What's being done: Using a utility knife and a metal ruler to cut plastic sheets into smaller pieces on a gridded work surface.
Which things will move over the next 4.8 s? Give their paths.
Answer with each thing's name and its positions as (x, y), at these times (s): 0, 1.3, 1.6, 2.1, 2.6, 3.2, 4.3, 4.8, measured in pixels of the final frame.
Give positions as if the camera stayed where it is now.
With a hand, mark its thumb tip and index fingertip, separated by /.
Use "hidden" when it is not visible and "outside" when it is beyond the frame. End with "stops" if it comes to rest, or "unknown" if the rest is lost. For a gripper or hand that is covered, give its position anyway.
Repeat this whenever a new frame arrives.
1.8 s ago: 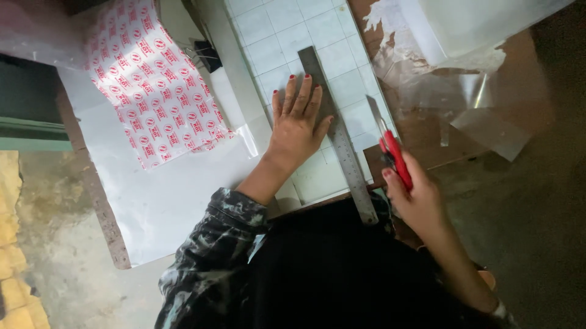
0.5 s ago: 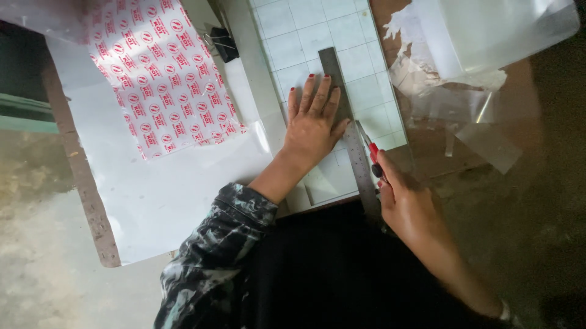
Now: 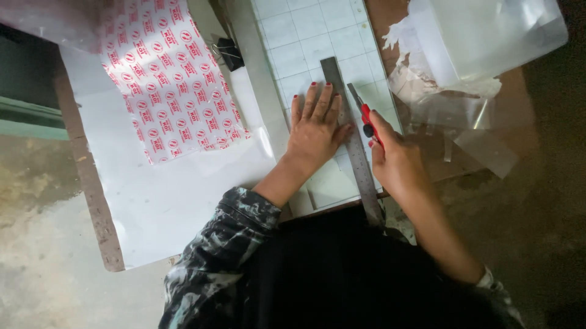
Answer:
red utility knife: (366, 115) (404, 103) (357, 72) (376, 59) outside (401, 189) (507, 196) (500, 193)
metal ruler: (353, 143) (353, 145) (353, 143) (353, 143) (353, 143) (354, 138) (469, 107) (459, 107)
clear plastic sheet: (341, 123) (327, 127) (326, 126) (326, 127) (327, 127) (318, 123) (363, 96) (358, 101)
small clear plastic piece: hidden (371, 121) (370, 116) (383, 95) outside hidden hidden hidden
left hand: (349, 126)/(339, 97) (348, 126)/(339, 97) (349, 126)/(339, 96) (349, 127)/(339, 96) (349, 126)/(338, 96) (318, 130)/(306, 105) (348, 109)/(353, 86) (347, 114)/(348, 90)
right hand: (374, 146)/(371, 115) (396, 140)/(410, 121) (369, 112)/(375, 82) (388, 94)/(392, 80) (509, 8)/outside (376, 221)/(388, 215) (448, 211)/(466, 209) (443, 206)/(460, 205)

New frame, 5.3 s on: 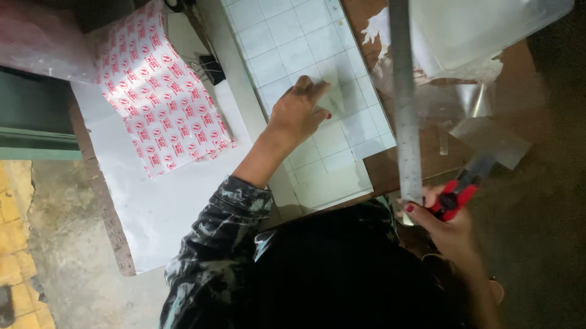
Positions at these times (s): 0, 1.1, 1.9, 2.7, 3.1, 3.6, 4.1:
red utility knife: (460, 190) (402, 199) (403, 196) (413, 198) (406, 196) (401, 200) (403, 200)
metal ruler: (405, 102) (348, 140) (345, 139) (354, 139) (348, 137) stops
clear plastic sheet: (333, 97) (306, 125) (294, 123) (302, 120) (292, 117) (303, 115) (308, 114)
left hand: (326, 114)/(327, 88) (310, 135)/(306, 106) (290, 140)/(274, 116) (292, 125)/(287, 112) (270, 132)/(278, 112) (278, 125)/(292, 107) (285, 126)/(297, 106)
right hand: (412, 210)/(427, 211) (366, 222)/(381, 218) (365, 218)/(382, 216) (383, 218)/(394, 215) (369, 218)/(386, 215) (364, 221)/(379, 218) (364, 221)/(378, 217)

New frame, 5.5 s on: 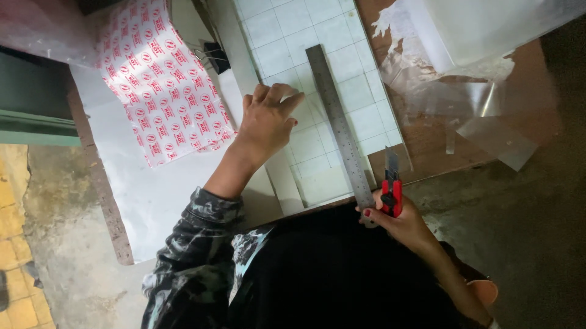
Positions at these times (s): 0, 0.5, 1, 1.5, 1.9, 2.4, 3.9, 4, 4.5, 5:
red utility knife: (392, 188) (393, 187) (389, 188) (379, 145) (348, 110) (352, 130) (358, 146) (362, 156) (352, 74) (337, 59)
clear plastic sheet: (317, 108) (327, 108) (327, 108) (328, 109) (329, 109) (329, 109) (328, 107) (328, 108) (311, 114) (311, 114)
left hand: (291, 119)/(302, 98) (335, 122)/(326, 91) (334, 124)/(326, 92) (337, 123)/(325, 92) stops
right hand: (358, 210)/(371, 207) (359, 212)/(372, 207) (361, 213)/(373, 207) (378, 172)/(388, 142) (360, 140)/(355, 106) (364, 164)/(358, 128) (371, 184)/(365, 147) (374, 194)/(367, 155) (354, 109)/(366, 90) (355, 94)/(356, 82)

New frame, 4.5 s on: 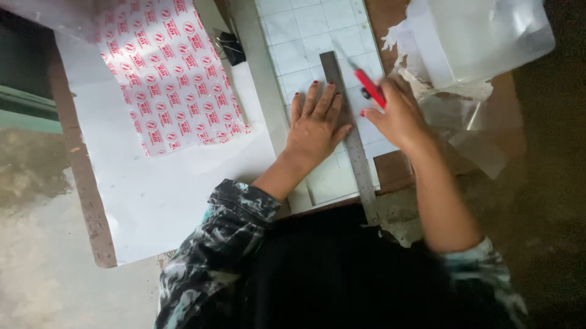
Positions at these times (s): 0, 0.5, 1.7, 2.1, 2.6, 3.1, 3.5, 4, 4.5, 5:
red utility knife: (366, 83) (359, 68) (428, 186) (484, 201) (498, 212) (497, 210) (482, 210) (438, 207) (411, 197) (405, 195)
metal ruler: (351, 139) (350, 139) (360, 135) (424, 114) (445, 122) (444, 123) (424, 121) (378, 133) (354, 141) (355, 141)
clear plastic sheet: (322, 117) (322, 117) (323, 114) (355, 111) (364, 99) (356, 100) (354, 98) (354, 99) (359, 106) (354, 107)
left hand: (349, 128)/(340, 96) (350, 128)/(339, 96) (321, 130)/(313, 104) (348, 121)/(328, 124) (350, 108)/(350, 87) (339, 104)/(349, 89) (342, 106)/(349, 91) (342, 106)/(349, 80) (344, 114)/(344, 90) (347, 122)/(343, 93)
right hand: (364, 115)/(378, 100) (372, 102)/(373, 91) (387, 211)/(405, 208) (433, 215)/(450, 213) (444, 218)/(463, 219) (444, 214)/(464, 216) (431, 216)/(449, 217) (399, 218)/(413, 218) (384, 216)/(396, 214) (381, 215)/(392, 213)

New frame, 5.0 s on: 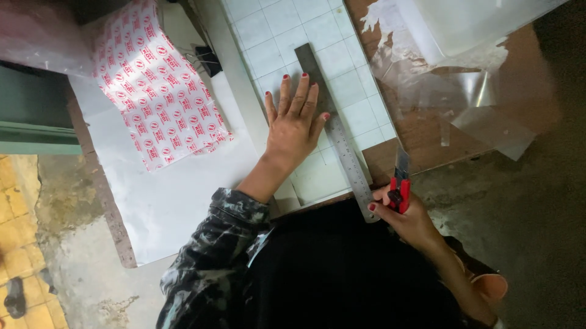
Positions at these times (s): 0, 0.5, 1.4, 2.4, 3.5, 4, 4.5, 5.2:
red utility knife: (400, 186) (397, 184) (364, 122) (353, 147) (350, 141) (373, 79) (323, 61) outside
clear plastic sheet: (330, 99) (329, 99) (328, 100) (326, 98) (326, 98) (308, 105) stops
small clear plastic piece: hidden hidden hidden hidden hidden (345, 89) (343, 88) outside
right hand: (373, 209)/(386, 206) (371, 208)/(384, 204) (369, 155)/(371, 127) (369, 184)/(360, 152) (366, 177)/(356, 145) (361, 118)/(372, 91) (346, 95)/(348, 76) outside

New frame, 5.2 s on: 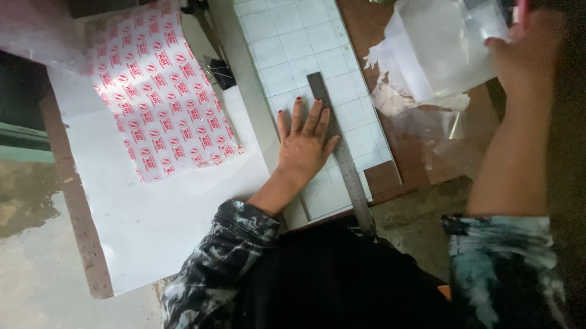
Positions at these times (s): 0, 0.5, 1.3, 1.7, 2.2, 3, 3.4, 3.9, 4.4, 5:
red utility knife: (521, 16) (381, 193) (478, 198) (478, 201) (477, 202) (423, 200) (394, 197) (388, 197) (383, 147) (353, 134)
metal ruler: (342, 155) (342, 152) (421, 120) (422, 125) (423, 127) (364, 144) (347, 154) stops
clear plastic sheet: (317, 128) (313, 136) (349, 113) (350, 118) (352, 118) (347, 116) (346, 119) (341, 120) stops
left hand: (337, 138)/(325, 108) (311, 144)/(301, 120) (337, 127)/(335, 106) (342, 130)/(335, 98) (336, 131)/(336, 109) (329, 117)/(335, 98) (333, 131)/(330, 106) stops
right hand: (485, 41)/(515, 24) (368, 222)/(381, 219) (431, 215)/(445, 212) (430, 214)/(445, 214) (430, 215)/(445, 214) (388, 218)/(403, 217) (373, 221)/(382, 219) (367, 223)/(377, 219) (384, 173)/(387, 146) (364, 163)/(360, 137)

